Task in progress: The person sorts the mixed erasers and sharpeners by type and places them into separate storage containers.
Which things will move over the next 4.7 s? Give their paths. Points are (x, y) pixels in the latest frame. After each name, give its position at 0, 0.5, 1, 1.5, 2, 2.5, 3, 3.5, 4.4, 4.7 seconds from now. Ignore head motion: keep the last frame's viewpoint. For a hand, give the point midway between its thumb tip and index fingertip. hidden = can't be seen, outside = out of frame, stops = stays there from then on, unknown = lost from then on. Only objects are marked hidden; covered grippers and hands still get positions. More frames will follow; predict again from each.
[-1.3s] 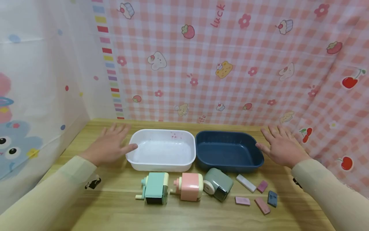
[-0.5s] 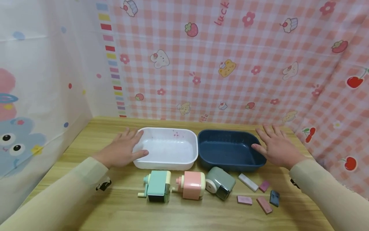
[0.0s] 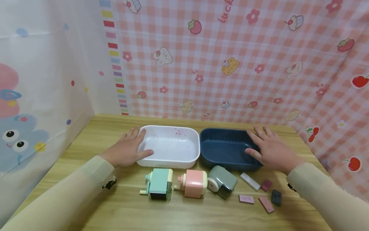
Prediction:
gray-green pencil sharpener: (223, 182) (223, 182) (223, 182) (222, 183) (221, 184) (221, 183) (221, 181) (222, 179) (220, 170) (216, 161)
right hand: (242, 140) (224, 152) (215, 172) (215, 184) (217, 186) (218, 186) (218, 185) (220, 187) (220, 179) (215, 169)

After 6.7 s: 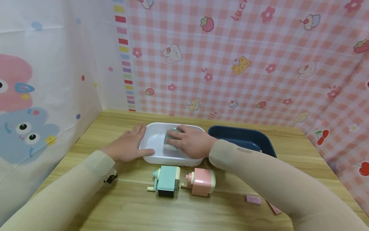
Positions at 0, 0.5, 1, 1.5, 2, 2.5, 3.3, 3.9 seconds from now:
gray-green pencil sharpener: (172, 139) (168, 144) (166, 144) (160, 145) (156, 145) (153, 144) (156, 142) (156, 142)
right hand: (171, 143) (168, 146) (166, 146) (162, 144) (162, 144) (159, 145) (165, 139) (180, 145)

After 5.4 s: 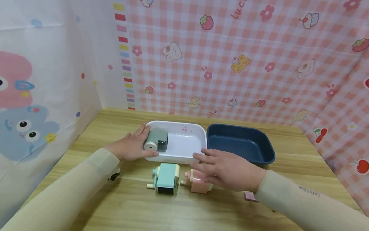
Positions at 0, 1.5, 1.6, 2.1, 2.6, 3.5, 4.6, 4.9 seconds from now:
pink pencil sharpener: (199, 182) (198, 181) (198, 179) (196, 165) (189, 150) (177, 140) (175, 144) (175, 144)
right hand: (196, 171) (195, 181) (194, 181) (192, 171) (187, 157) (175, 144) (172, 148) (173, 148)

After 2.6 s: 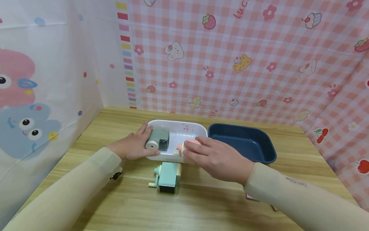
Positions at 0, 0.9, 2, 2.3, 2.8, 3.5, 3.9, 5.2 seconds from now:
pink pencil sharpener: (191, 149) (179, 139) (176, 143) stops
right hand: (189, 156) (176, 143) (173, 147) (175, 147) (176, 144) (175, 149) (175, 148) (176, 161)

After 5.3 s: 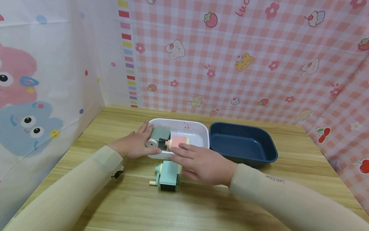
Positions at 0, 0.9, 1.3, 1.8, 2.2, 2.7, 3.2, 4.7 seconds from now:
mint and cream pencil sharpener: (169, 176) (169, 176) (169, 176) (172, 178) (172, 178) (173, 179) (173, 180) (182, 142)
right hand: (175, 163) (168, 176) (169, 181) (172, 185) (170, 185) (170, 186) (171, 186) (179, 149)

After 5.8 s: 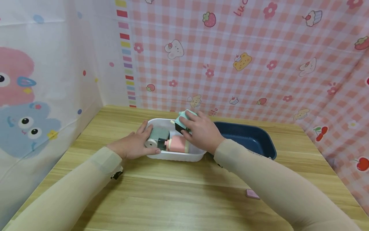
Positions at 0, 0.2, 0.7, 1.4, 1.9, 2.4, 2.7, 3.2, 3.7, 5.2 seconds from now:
mint and cream pencil sharpener: (186, 123) (187, 123) (187, 125) (186, 129) (192, 135) stops
right hand: (180, 125) (181, 124) (182, 127) (182, 131) (187, 136) (190, 139) (190, 138) (200, 132) (218, 131) (232, 135)

